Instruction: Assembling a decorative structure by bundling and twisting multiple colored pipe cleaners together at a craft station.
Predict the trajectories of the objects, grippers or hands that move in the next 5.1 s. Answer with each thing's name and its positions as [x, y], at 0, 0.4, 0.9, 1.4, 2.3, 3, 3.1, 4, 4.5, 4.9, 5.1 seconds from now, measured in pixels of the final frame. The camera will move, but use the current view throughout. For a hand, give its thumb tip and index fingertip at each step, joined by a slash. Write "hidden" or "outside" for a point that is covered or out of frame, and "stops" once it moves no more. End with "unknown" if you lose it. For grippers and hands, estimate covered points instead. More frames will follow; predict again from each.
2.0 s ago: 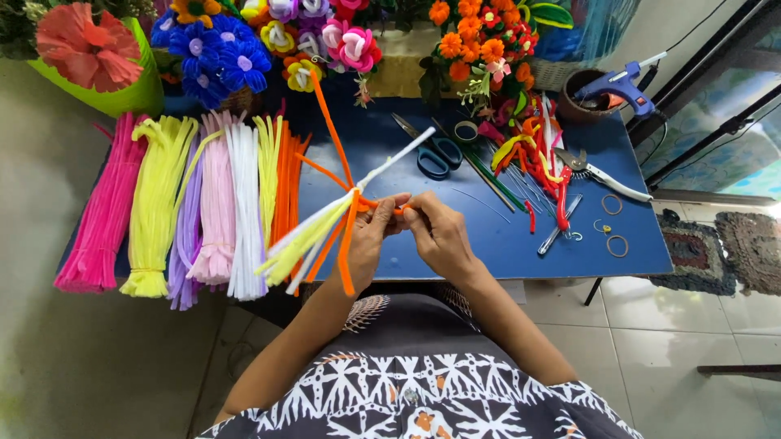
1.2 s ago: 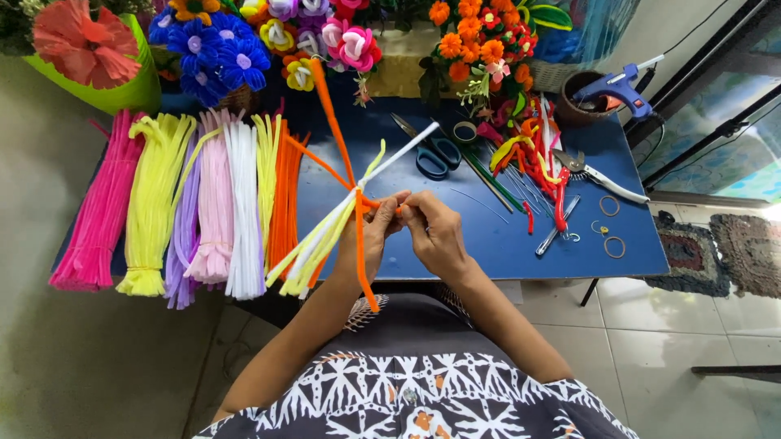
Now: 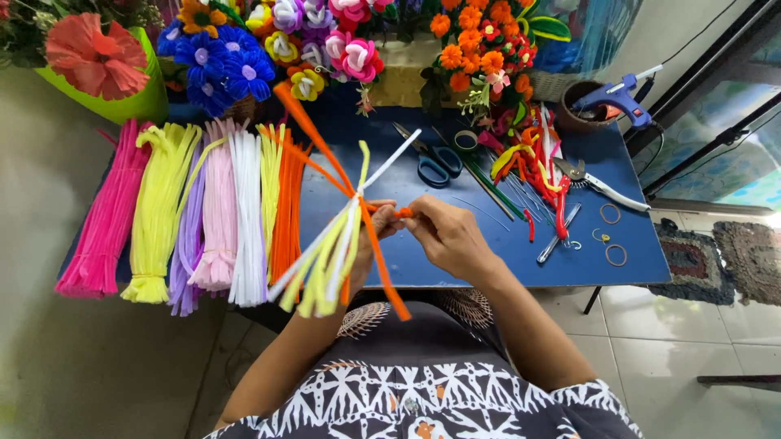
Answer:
orange, yellow and white pipe cleaner bundle: [358, 201] [362, 203] [362, 202] [365, 204] [357, 223] [377, 228] [384, 233] [392, 239] [386, 229] [388, 238] [362, 228]
left hand: [395, 205]/[396, 203] [395, 208]/[401, 207] [396, 212]/[399, 217] [389, 206]/[386, 219] [397, 224]/[392, 224] [398, 239]/[384, 246] [392, 237]/[385, 244] [398, 252]/[391, 250] [398, 247]/[386, 249] [392, 245]/[389, 245] [399, 239]/[393, 238]
right hand: [408, 217]/[413, 222] [407, 210]/[409, 214] [402, 213]/[411, 226] [414, 205]/[416, 216] [410, 212]/[414, 225] [408, 225]/[406, 236] [404, 227]/[408, 238] [400, 251]/[406, 248] [400, 240]/[404, 242] [399, 237]/[401, 249] [397, 226]/[397, 232]

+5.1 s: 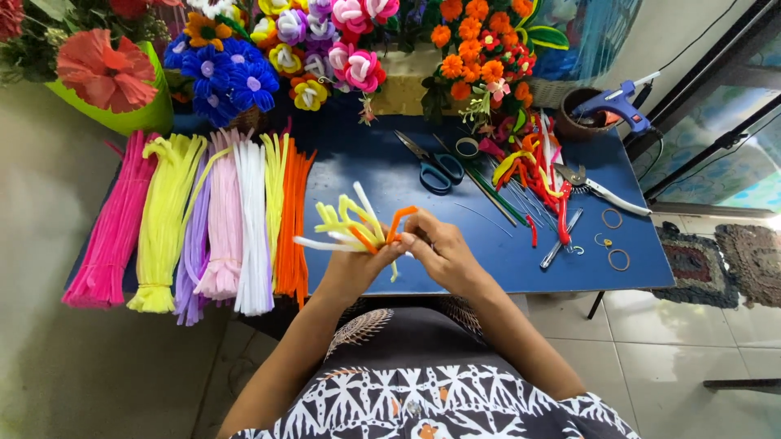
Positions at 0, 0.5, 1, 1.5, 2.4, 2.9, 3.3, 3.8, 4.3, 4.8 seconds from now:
orange, yellow and white pipe cleaner bundle: [369, 238] [393, 254] [364, 251] [362, 248] [371, 253] [374, 250] [372, 244] [374, 246] [377, 228] [373, 214]
left hand: [405, 248]/[400, 248] [399, 259]/[389, 261] [390, 243]/[391, 241] [396, 244]/[393, 242] [398, 253]/[399, 239] [400, 249]/[400, 237] [396, 245]/[400, 236] [397, 241]/[400, 237] [409, 228]/[408, 223] [406, 220]/[402, 215]
right hand: [404, 236]/[403, 241] [406, 250]/[412, 256] [405, 246]/[398, 259] [401, 245]/[393, 254] [408, 238]/[404, 249] [410, 232]/[406, 244] [409, 231]/[409, 244] [411, 235]/[409, 240] [413, 211]/[409, 209] [411, 197]/[408, 206]

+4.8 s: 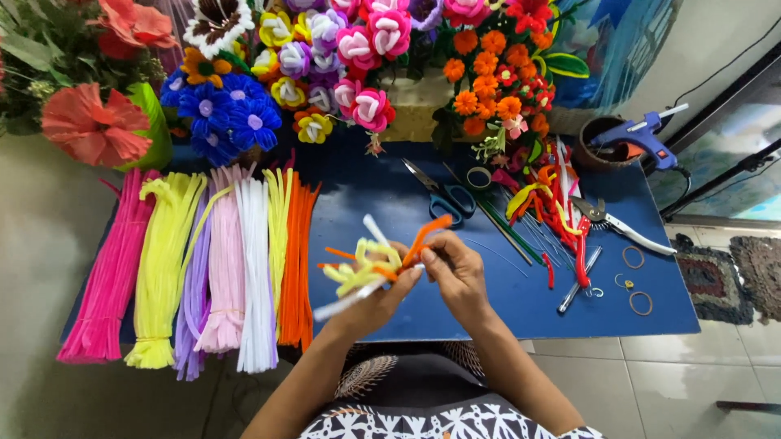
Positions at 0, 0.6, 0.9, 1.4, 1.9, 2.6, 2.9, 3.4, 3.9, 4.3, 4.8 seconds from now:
orange, yellow and white pipe cleaner bundle: [383, 266] [385, 254] [386, 254] [389, 248] [389, 257] [390, 272] [392, 278] [395, 279] [393, 264] [384, 262] [384, 259]
left hand: [419, 273]/[414, 267] [423, 263]/[412, 269] [425, 265]/[419, 267] [401, 251]/[373, 225] [415, 261]/[410, 250] [417, 277]/[418, 271] [421, 279]/[424, 273] [424, 286]/[429, 275] [422, 272]/[422, 261] [413, 260]/[409, 252] [405, 259]/[400, 246]
right hand: [424, 249]/[420, 257] [427, 257]/[430, 268] [426, 261]/[432, 272] [432, 250]/[430, 256] [425, 251]/[422, 262] [426, 271]/[431, 277] [433, 275]/[436, 281] [430, 278]/[439, 286] [424, 271]/[430, 279] [422, 273]/[430, 283] [417, 267]/[419, 275]

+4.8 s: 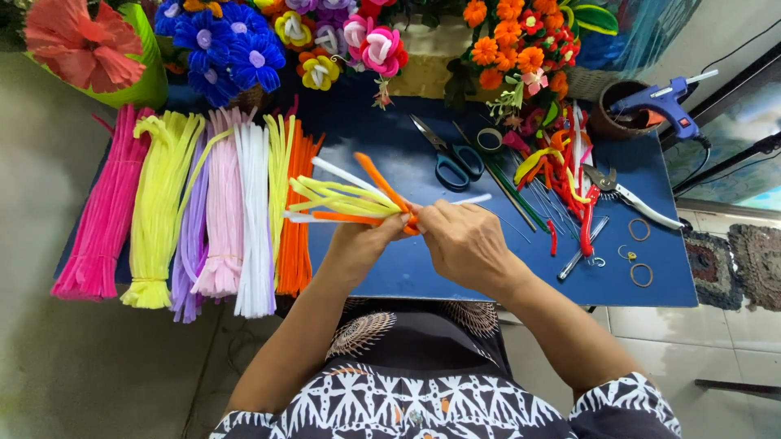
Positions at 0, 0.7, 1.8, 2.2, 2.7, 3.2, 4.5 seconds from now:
orange, yellow and white pipe cleaner bundle: [388, 211] [382, 215] [382, 213] [385, 221] [387, 222] [393, 250] [399, 211]
left hand: [409, 213]/[404, 200] [414, 213]/[409, 198] [401, 214]/[398, 204] [410, 231]/[409, 227] [417, 228]/[401, 218] [414, 245]/[410, 243] [420, 205]/[424, 194]
right hand: [421, 220]/[423, 228] [421, 211]/[425, 225] [407, 230]/[413, 234] [409, 215]/[411, 216] [425, 205]/[418, 218] [440, 189]/[432, 203] [407, 219]/[411, 220]

